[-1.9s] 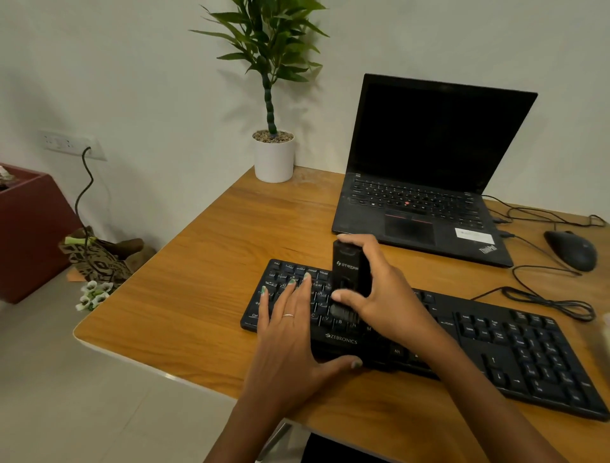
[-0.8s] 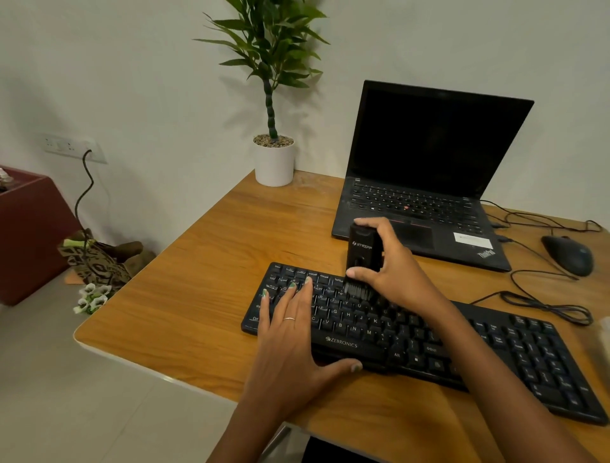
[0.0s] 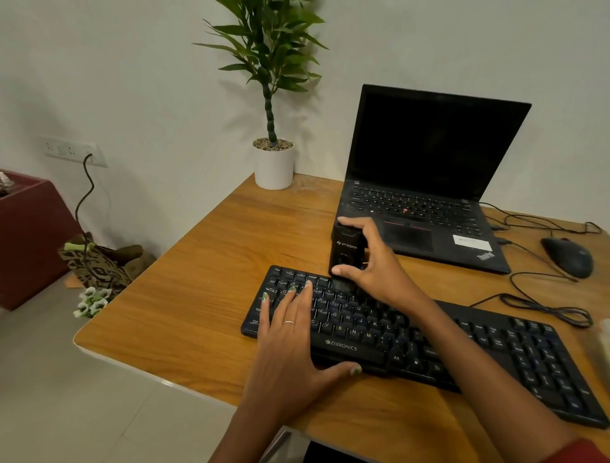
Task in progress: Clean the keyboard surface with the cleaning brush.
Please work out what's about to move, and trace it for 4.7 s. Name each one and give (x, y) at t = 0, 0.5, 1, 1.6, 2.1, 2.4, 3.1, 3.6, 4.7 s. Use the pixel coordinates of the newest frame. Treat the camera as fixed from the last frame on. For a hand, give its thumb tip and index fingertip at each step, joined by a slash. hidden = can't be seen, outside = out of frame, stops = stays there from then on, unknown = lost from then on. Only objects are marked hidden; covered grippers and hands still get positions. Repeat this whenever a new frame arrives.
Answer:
black cleaning brush: (346, 256) (365, 259) (345, 261) (356, 263) (351, 267) (354, 262) (345, 280) (348, 280) (325, 296)
left hand: (370, 365)/(311, 276) (370, 367)/(313, 276) (371, 363)/(314, 278) (370, 366)/(313, 277) (369, 365)/(311, 277) (369, 364)/(310, 278) (368, 365)/(309, 278) (368, 366)/(311, 279) (366, 363)/(318, 286)
right hand: (332, 271)/(340, 219) (355, 276)/(350, 225) (333, 279)/(333, 226) (344, 277)/(348, 224) (337, 282)/(340, 227) (338, 277)/(343, 224) (333, 295)/(332, 238) (334, 297)/(338, 232) (321, 318)/(314, 271)

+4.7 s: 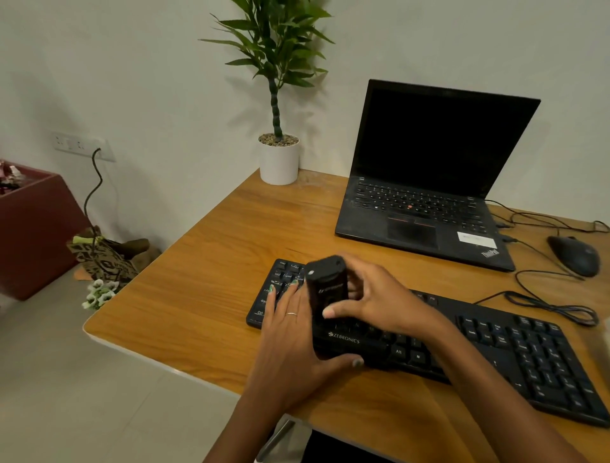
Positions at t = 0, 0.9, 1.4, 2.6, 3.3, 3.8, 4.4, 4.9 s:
black cleaning brush: (329, 289) (345, 276) (397, 248) (345, 257) (352, 258) (341, 264) (346, 256) (335, 267)
left hand: (368, 356)/(322, 280) (368, 355)/(312, 273) (370, 358)/(310, 270) (371, 357)/(311, 270) (365, 352)/(311, 271) (349, 352)/(284, 262) (349, 347)/(286, 263) (350, 344)/(287, 266)
right hand: (324, 310)/(318, 265) (339, 300)/(335, 254) (374, 254)/(418, 203) (332, 270)/(333, 220) (339, 269)/(340, 217) (327, 278)/(326, 224) (331, 267)/(336, 217) (321, 277)/(323, 224)

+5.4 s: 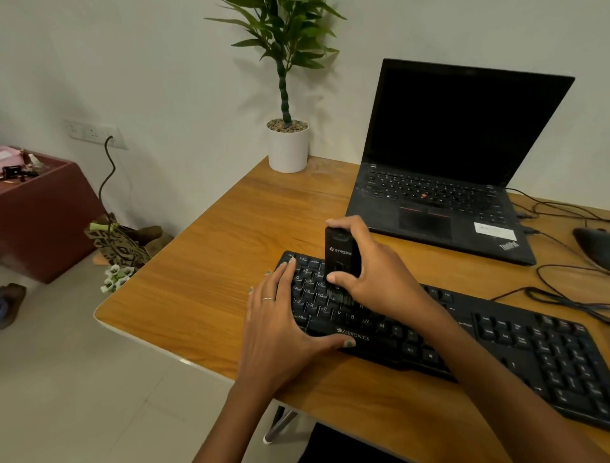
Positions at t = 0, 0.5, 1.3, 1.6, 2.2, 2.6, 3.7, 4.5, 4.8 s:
black cleaning brush: (341, 263) (337, 263) (334, 268) (337, 277) (339, 276) (344, 271) (324, 289) (316, 289) (328, 281)
right hand: (328, 273)/(331, 219) (325, 276)/(323, 221) (322, 282)/(319, 227) (323, 288)/(324, 231) (324, 285)/(328, 230) (325, 283)/(333, 227) (308, 306)/(304, 246) (305, 306)/(293, 243) (314, 296)/(309, 234)

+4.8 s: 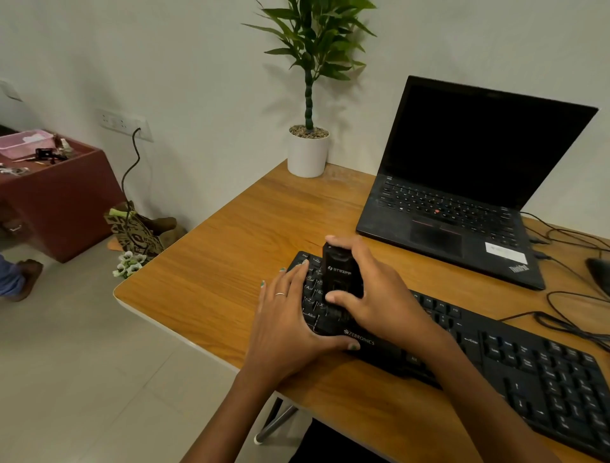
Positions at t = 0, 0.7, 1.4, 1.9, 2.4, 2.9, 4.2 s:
black cleaning brush: (338, 282) (358, 269) (356, 265) (366, 250) (370, 243) (361, 243) (356, 251)
right hand: (323, 295)/(324, 235) (343, 280)/(349, 225) (342, 278)/(348, 224) (349, 264)/(359, 214) (355, 255)/(366, 208) (347, 254)/(352, 206) (341, 264)/(348, 214)

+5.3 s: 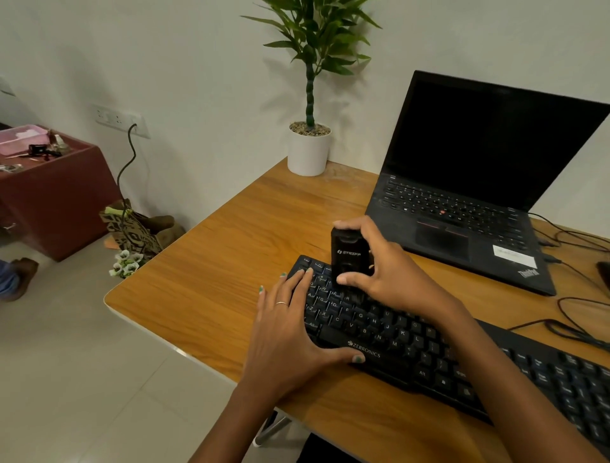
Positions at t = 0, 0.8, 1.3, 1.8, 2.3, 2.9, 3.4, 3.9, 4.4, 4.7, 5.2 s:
black cleaning brush: (350, 263) (358, 256) (369, 251) (356, 257) (354, 260) (356, 264) (344, 276) (349, 274) (345, 276) (337, 278) (333, 276)
right hand: (336, 277)/(336, 223) (345, 268)/(352, 217) (354, 262)/(363, 213) (338, 268)/(351, 215) (336, 269)/(352, 217) (339, 274)/(353, 220) (328, 287)/(333, 230) (329, 284)/(346, 229) (328, 289)/(334, 232) (321, 291)/(326, 233) (316, 290)/(320, 231)

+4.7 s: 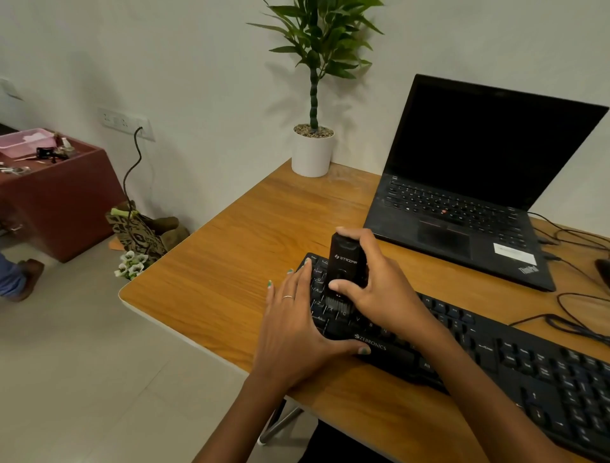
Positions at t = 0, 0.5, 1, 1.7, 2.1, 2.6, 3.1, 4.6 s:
black cleaning brush: (344, 271) (340, 270) (361, 263) (358, 253) (356, 248) (363, 241) (338, 240) (357, 244)
right hand: (329, 284)/(334, 228) (324, 283)/(328, 227) (346, 274)/(350, 220) (343, 264)/(351, 212) (344, 259)/(350, 209) (349, 253)/(353, 205) (326, 253)/(332, 203) (342, 262)/(344, 210)

